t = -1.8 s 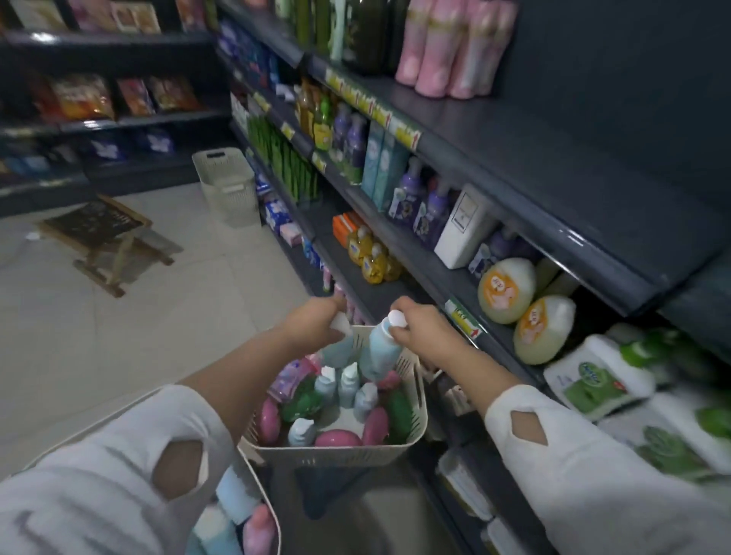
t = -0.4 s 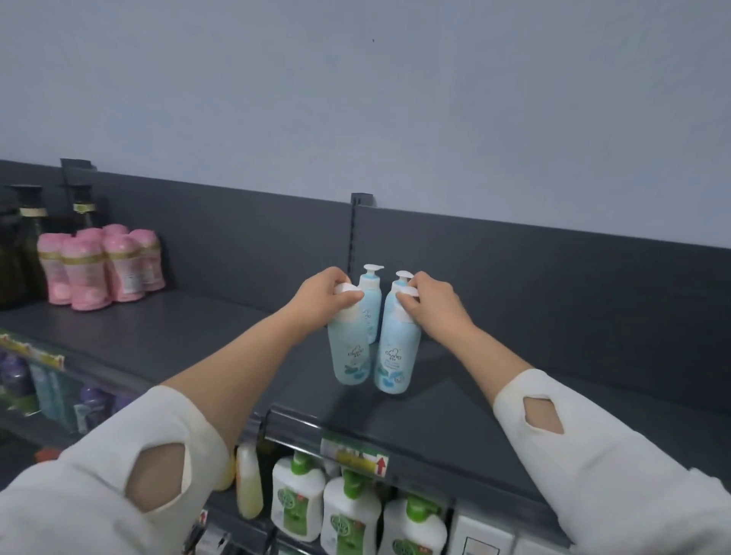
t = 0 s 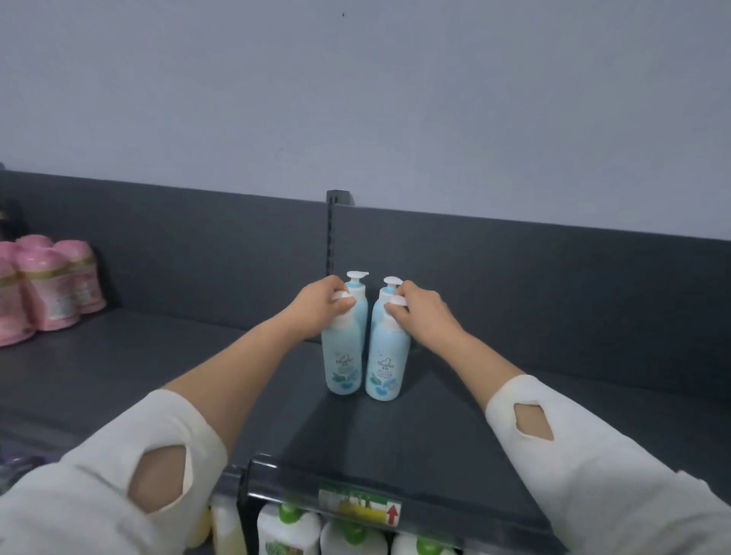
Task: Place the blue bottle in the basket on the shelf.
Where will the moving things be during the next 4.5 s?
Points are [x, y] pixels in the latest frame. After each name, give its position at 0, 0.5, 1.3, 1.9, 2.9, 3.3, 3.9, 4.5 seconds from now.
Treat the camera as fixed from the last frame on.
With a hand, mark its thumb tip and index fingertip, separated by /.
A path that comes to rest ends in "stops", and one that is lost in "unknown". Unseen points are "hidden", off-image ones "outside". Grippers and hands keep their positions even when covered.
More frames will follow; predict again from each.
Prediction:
light blue pump bottle: [342, 347] [351, 346] [350, 339] stops
light blue pump bottle: [387, 351] [387, 350] [385, 343] [387, 317] stops
left hand: [350, 295]/[346, 293] [367, 345]/[348, 295] [359, 337]/[347, 302] [299, 365]/[292, 352] outside outside outside outside
right hand: [391, 301]/[399, 296] [380, 354]/[400, 327] [379, 354]/[397, 327] [363, 356]/[372, 342] outside outside outside outside

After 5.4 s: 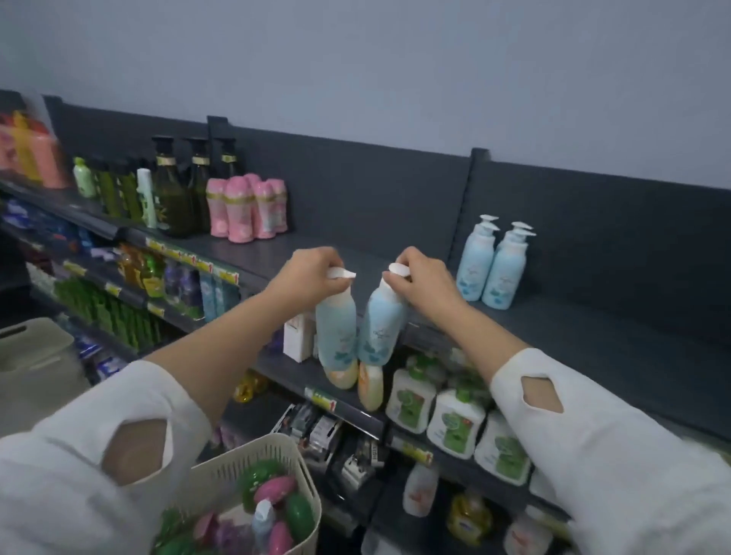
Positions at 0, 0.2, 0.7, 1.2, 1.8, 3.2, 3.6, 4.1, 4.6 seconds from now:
light blue pump bottle: [336, 324] [399, 293] [460, 279] [462, 281] [470, 281] [478, 272] stops
light blue pump bottle: [383, 319] [450, 292] [515, 284] [504, 282] [511, 285] [502, 293] stops
left hand: [351, 275]/[341, 270] [414, 236]/[402, 236] [481, 234]/[470, 231] [491, 235]/[490, 231] [486, 273]/[481, 246] [325, 329]/[317, 328] [222, 409]/[217, 412] [213, 525]/[206, 518] outside
right hand: [383, 269]/[398, 269] [457, 239]/[469, 242] [523, 239]/[531, 237] [503, 243]/[519, 233] [500, 288]/[520, 268] [382, 326]/[390, 317] [279, 388]/[280, 376] [258, 476]/[252, 470] [263, 509]/[260, 509]

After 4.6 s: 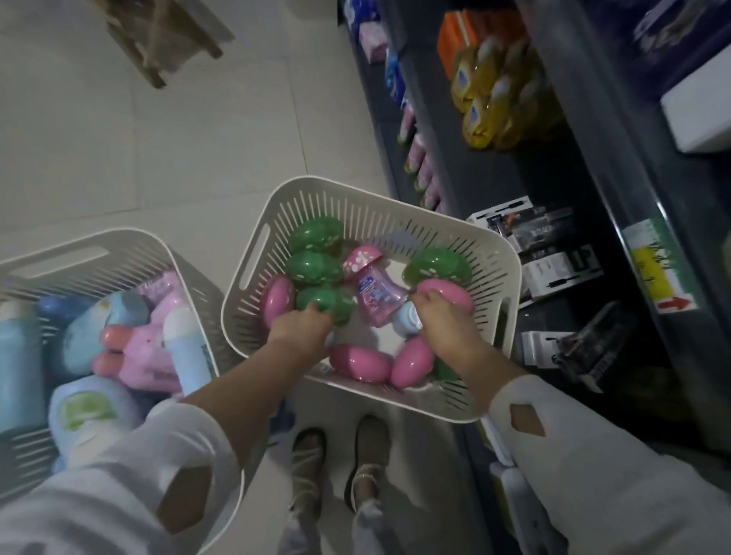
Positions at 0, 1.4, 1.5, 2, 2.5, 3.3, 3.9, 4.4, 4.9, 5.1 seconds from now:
light blue pump bottle: [326, 339] [565, 190] hidden hidden hidden hidden hidden hidden hidden hidden
light blue pump bottle: [409, 318] outside hidden hidden hidden hidden hidden hidden hidden hidden

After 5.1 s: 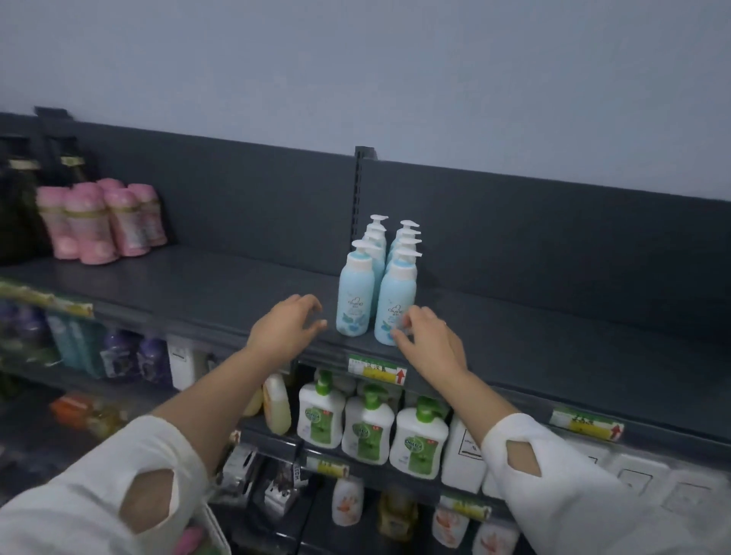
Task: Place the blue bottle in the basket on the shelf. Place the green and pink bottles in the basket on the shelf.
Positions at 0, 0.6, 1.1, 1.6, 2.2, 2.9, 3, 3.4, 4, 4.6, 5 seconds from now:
green mushroom-shaped bottle: outside outside outside outside outside outside outside outside [385, 458] [495, 315] [469, 277]
pink mushroom-shaped bottle: outside outside outside outside outside outside outside outside [462, 440] [551, 327] [512, 286]
left hand: [326, 315]/[319, 304] outside outside outside outside outside outside outside [400, 419]/[385, 383] [503, 295]/[487, 268] [476, 267]/[468, 247]
right hand: [393, 324]/[405, 322] [149, 476]/[153, 456] outside outside outside outside outside outside/[140, 528] [444, 418]/[444, 362] [537, 311]/[542, 276] [502, 279]/[510, 254]

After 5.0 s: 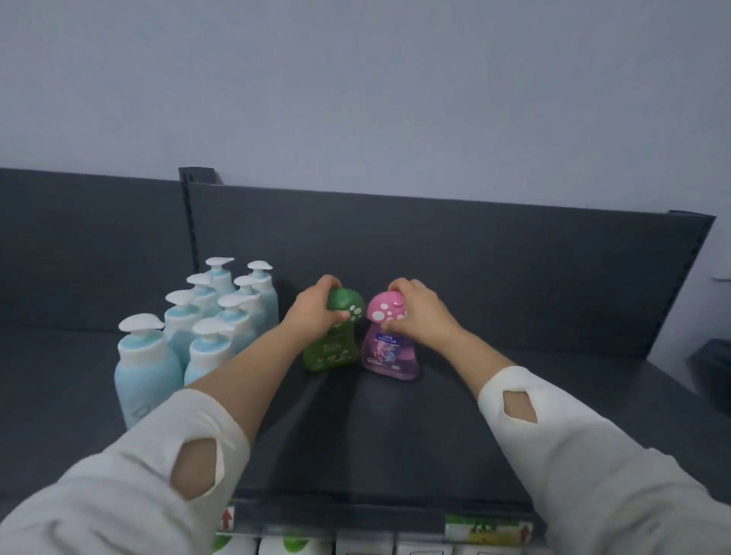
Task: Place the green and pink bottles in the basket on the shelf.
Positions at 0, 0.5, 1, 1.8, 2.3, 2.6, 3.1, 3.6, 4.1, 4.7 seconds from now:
green mushroom-shaped bottle: [336, 331] [334, 324] [345, 317] [348, 292] stops
pink mushroom-shaped bottle: [391, 335] [386, 325] [391, 320] [396, 294] stops
left hand: [347, 313]/[339, 288] [336, 307]/[339, 272] [337, 295]/[347, 264] [96, 466]/[77, 452] unknown
right hand: [381, 326]/[389, 290] [389, 316]/[388, 277] [397, 308]/[397, 268] [173, 440]/[194, 421] outside outside outside outside outside outside

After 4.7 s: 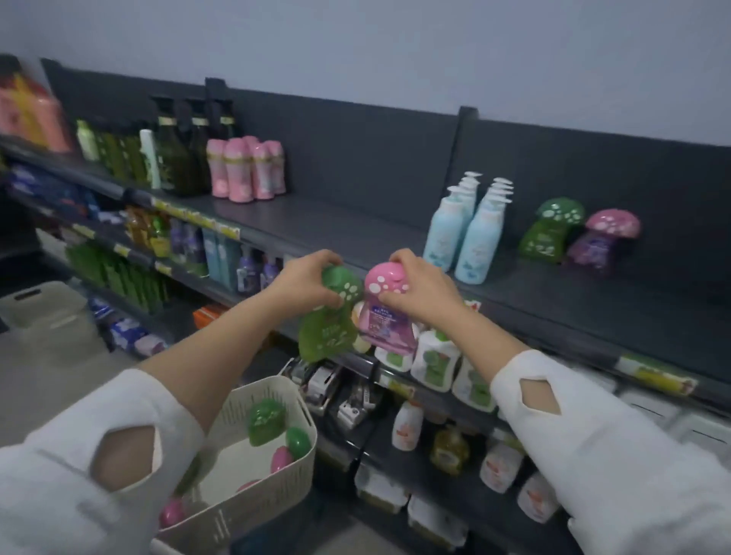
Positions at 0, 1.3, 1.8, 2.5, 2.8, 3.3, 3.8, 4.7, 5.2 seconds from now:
green mushroom-shaped bottle: [331, 315] [543, 248] [545, 251] [550, 240] [550, 240] hidden hidden hidden hidden
pink mushroom-shaped bottle: [387, 309] [612, 249] [615, 247] [668, 243] hidden hidden hidden hidden hidden
pink mushroom-shaped bottle: [171, 511] [171, 511] [171, 511] [171, 511] [171, 511] [171, 511] [171, 511] [208, 474] [226, 456]
green mushroom-shaped bottle: [187, 452] [187, 452] [187, 452] [187, 452] [187, 452] [187, 452] [187, 452] [194, 459] [205, 444]
left hand: [341, 302]/[341, 264] [571, 226]/[582, 205] [567, 228]/[582, 203] [488, 231]/[484, 215] [298, 278]/[290, 270] [190, 368]/[184, 359] [176, 450]/[173, 443] [187, 493]/[180, 487] [231, 462]/[221, 452]
right hand: [379, 295]/[390, 262] [610, 233]/[624, 213] [614, 244]/[624, 210] [532, 229]/[533, 217] [338, 274]/[337, 261] [222, 355]/[219, 346] [218, 414]/[211, 406] [207, 461]/[190, 447] [235, 435]/[226, 429]

